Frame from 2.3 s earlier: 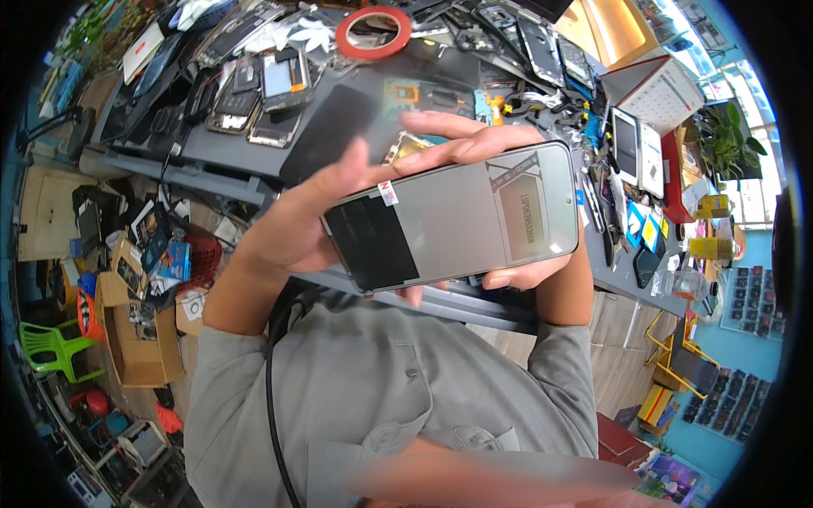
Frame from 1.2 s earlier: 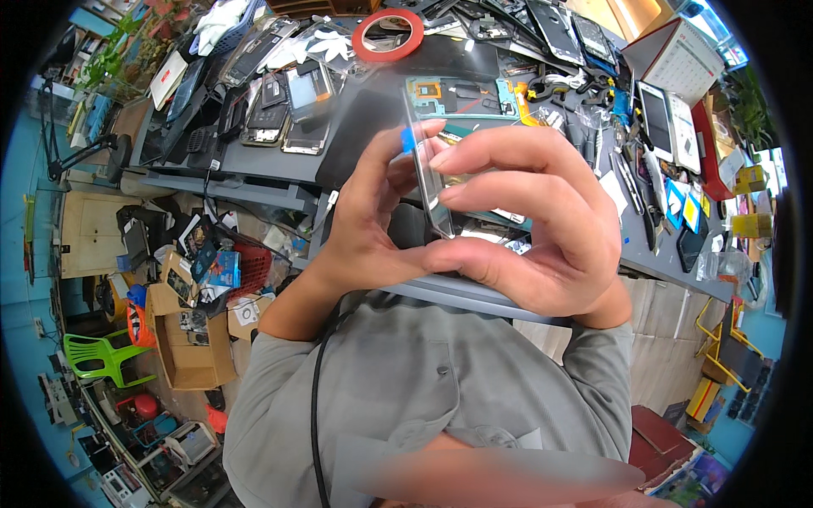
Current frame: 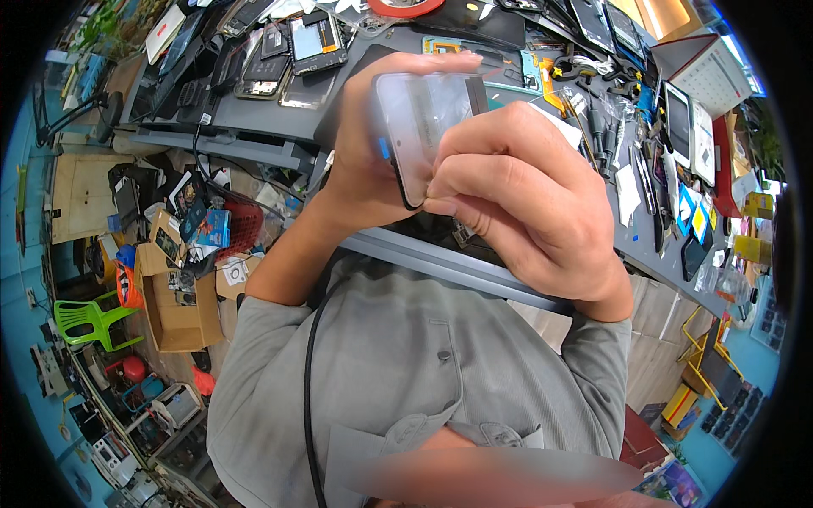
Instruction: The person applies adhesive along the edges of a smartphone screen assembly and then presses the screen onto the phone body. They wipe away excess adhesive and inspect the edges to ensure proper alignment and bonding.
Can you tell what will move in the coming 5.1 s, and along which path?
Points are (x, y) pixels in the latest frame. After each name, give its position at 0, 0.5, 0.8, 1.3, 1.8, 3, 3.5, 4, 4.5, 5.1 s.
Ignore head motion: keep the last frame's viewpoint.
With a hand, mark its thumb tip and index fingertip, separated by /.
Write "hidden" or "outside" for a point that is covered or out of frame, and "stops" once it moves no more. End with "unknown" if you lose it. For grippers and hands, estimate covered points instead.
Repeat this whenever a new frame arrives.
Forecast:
smartphone screen assembly: (422, 130) (428, 134) (429, 137) (434, 129) (431, 130) (432, 136) (430, 135) (431, 142) (441, 151) (444, 153)
left hand: (472, 211)/(426, 54) (458, 235)/(432, 62) (461, 237)/(436, 64) (471, 173)/(427, 55) (469, 162)/(425, 50) (462, 157)/(426, 56) (463, 158)/(429, 56) (461, 162)/(429, 62) (473, 189)/(449, 70) (472, 190)/(456, 73)
right hand: (448, 207)/(444, 180) (445, 214)/(444, 187) (445, 216)/(444, 190) (473, 202)/(463, 183) (469, 199)/(460, 186) (478, 198)/(467, 191) (469, 196)/(462, 190) (465, 223)/(462, 200) (472, 248)/(459, 212) (467, 249)/(460, 216)

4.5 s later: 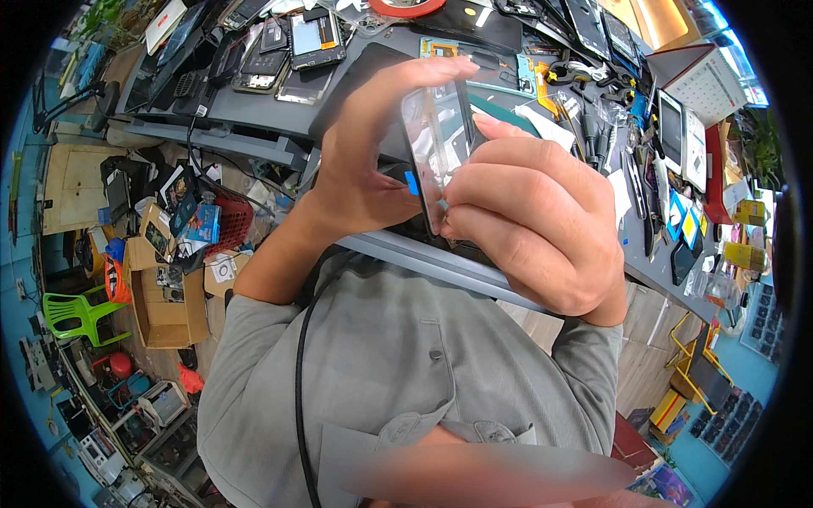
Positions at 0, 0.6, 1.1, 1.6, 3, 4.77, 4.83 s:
left hand: (466, 186)/(448, 66) (466, 187)/(454, 70) (459, 167)/(438, 65) (452, 159)/(429, 60) (457, 163)/(426, 58) (457, 174)/(429, 63) (457, 183)/(426, 60)
right hand: (465, 243)/(453, 206) (460, 244)/(455, 209) (452, 228)/(450, 201) (460, 208)/(461, 196) (473, 209)/(463, 197) (448, 233)/(457, 209) (448, 232)/(458, 205)

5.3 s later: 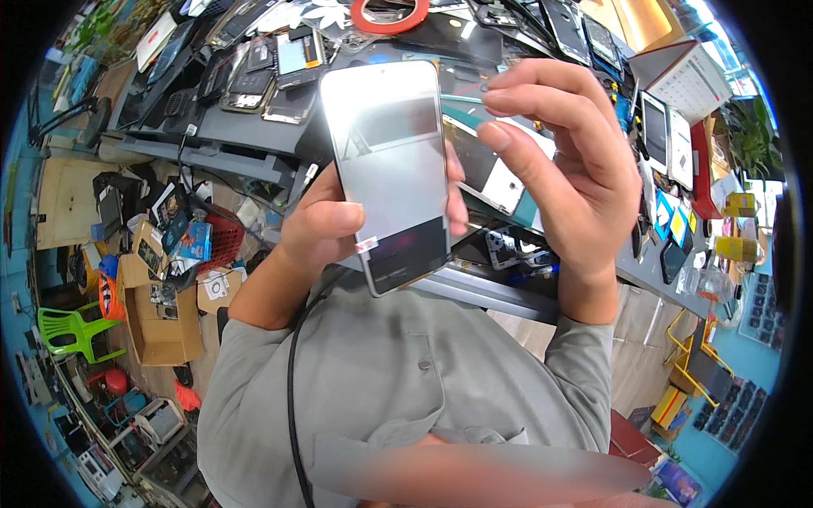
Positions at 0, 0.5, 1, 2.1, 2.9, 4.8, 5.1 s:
smartphone screen assembly: (391, 175) (399, 178) (417, 183) (427, 189) (410, 180) stops
left hand: (359, 210)/(447, 136) (377, 221)/(455, 178) (397, 245)/(433, 132) (406, 252)/(441, 135) (375, 180)/(450, 179) (451, 247)/(408, 109) (457, 255)/(406, 106)
right hand: (497, 140)/(497, 99) (478, 143)/(487, 111) (482, 146)/(492, 116) (486, 152)/(500, 127) (468, 146)/(484, 103) (439, 244)/(441, 221) (445, 247)/(444, 221)

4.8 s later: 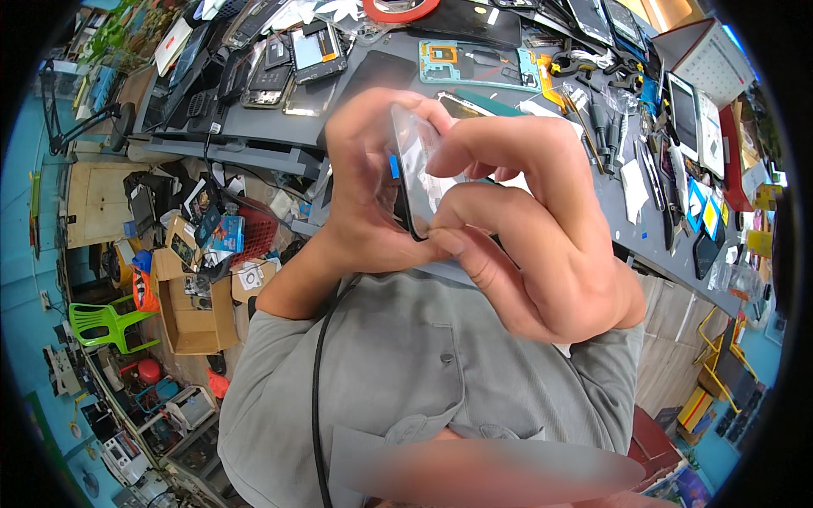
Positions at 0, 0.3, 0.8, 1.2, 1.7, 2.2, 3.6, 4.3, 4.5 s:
smartphone screen assembly: (417, 171) (419, 169) (425, 160) (428, 163) (437, 193) (414, 184) (425, 185) (435, 183) (433, 180)
left hand: (472, 236)/(414, 95) (478, 244)/(411, 92) (477, 237)/(407, 92) (474, 227)/(408, 97) (477, 229)/(412, 103) (474, 246)/(391, 89) (483, 259)/(421, 103) (470, 236)/(422, 104) (470, 233)/(426, 103)
right hand: (454, 233)/(452, 209) (460, 236)/(454, 209) (465, 237)/(459, 217) (480, 236)/(467, 222) (476, 233)/(467, 211) (460, 249)/(448, 212) (474, 263)/(467, 233) (466, 230)/(483, 244) (469, 228)/(481, 241)

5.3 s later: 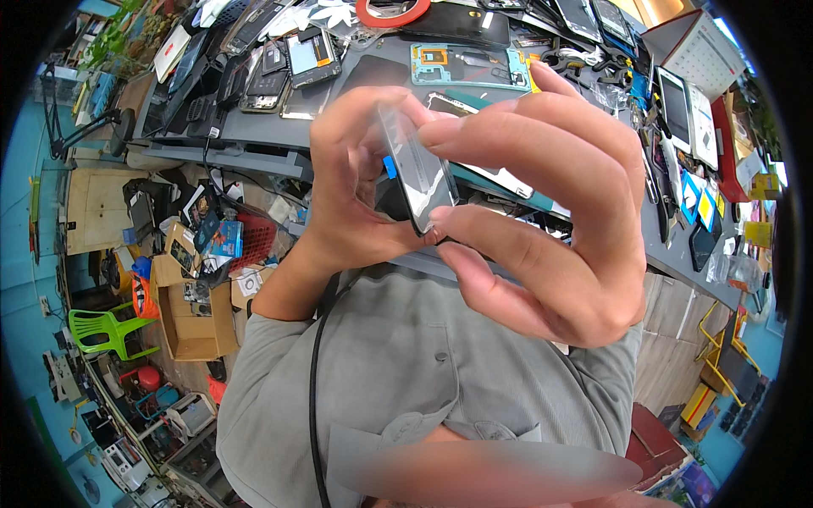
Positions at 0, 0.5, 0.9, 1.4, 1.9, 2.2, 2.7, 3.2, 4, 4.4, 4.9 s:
smartphone screen assembly: (418, 171) (413, 181) (401, 179) (400, 186) (394, 188) (405, 183) (375, 119) (394, 139) (404, 176) (411, 176) (420, 175)
left hand: (461, 223)/(399, 89) (461, 223)/(395, 95) (453, 208)/(361, 96) (453, 204)/(360, 100) (368, 148)/(373, 101) (376, 160)/(362, 94) (430, 148)/(296, 78) (439, 172)/(340, 98) (336, 145)/(431, 78) (323, 125)/(445, 86) (340, 122)/(456, 96)
right hand: (485, 251)/(466, 213) (476, 219)/(461, 211) (454, 262)/(454, 220) (402, 326)/(429, 244) (411, 305)/(442, 252) (412, 309)/(443, 247) (638, 134)/(648, 132) (637, 143)/(643, 137) (577, 113)/(576, 91) (574, 108)/(587, 98) (612, 97)/(610, 82)

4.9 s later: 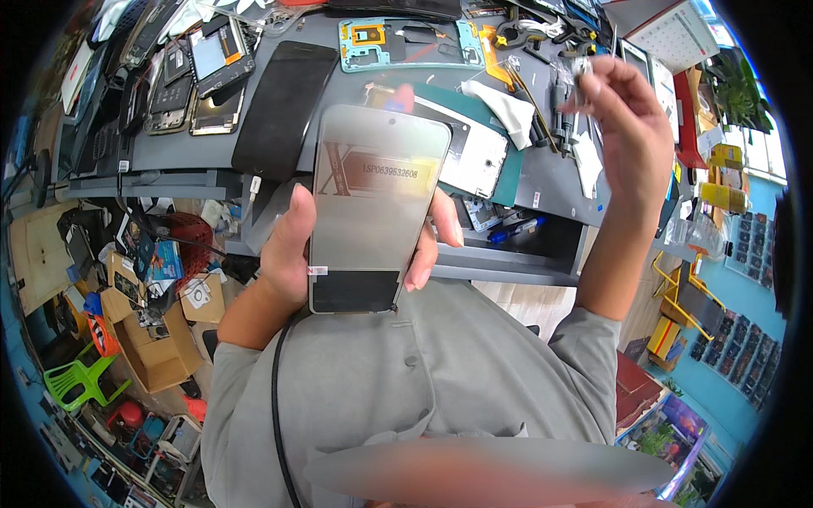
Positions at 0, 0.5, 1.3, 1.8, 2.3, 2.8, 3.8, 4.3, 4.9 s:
smartphone screen assembly: (371, 210) (384, 213) (383, 217) (385, 218) (394, 219) (416, 275) (414, 286) stops
small metal razor blade: (582, 76) (489, 180) (478, 172) (478, 173) (488, 171) (503, 192) (490, 202) (491, 202) (493, 208)
left hand: (258, 166)/(405, 89) (288, 162)/(401, 103) (293, 195)/(398, 103) (295, 197)/(397, 102) (321, 195)/(420, 116) (413, 228)/(488, 238) (419, 249)/(481, 273) (426, 248)/(486, 266) (424, 261)/(486, 268)
right hand: (591, 86)/(588, 66) (501, 175)/(506, 144) (495, 182)/(503, 148) (489, 178)/(504, 146) (500, 177)/(516, 144) (531, 199)/(511, 171) (512, 205)/(488, 180) (516, 205)/(490, 183) (518, 214)/(490, 192)

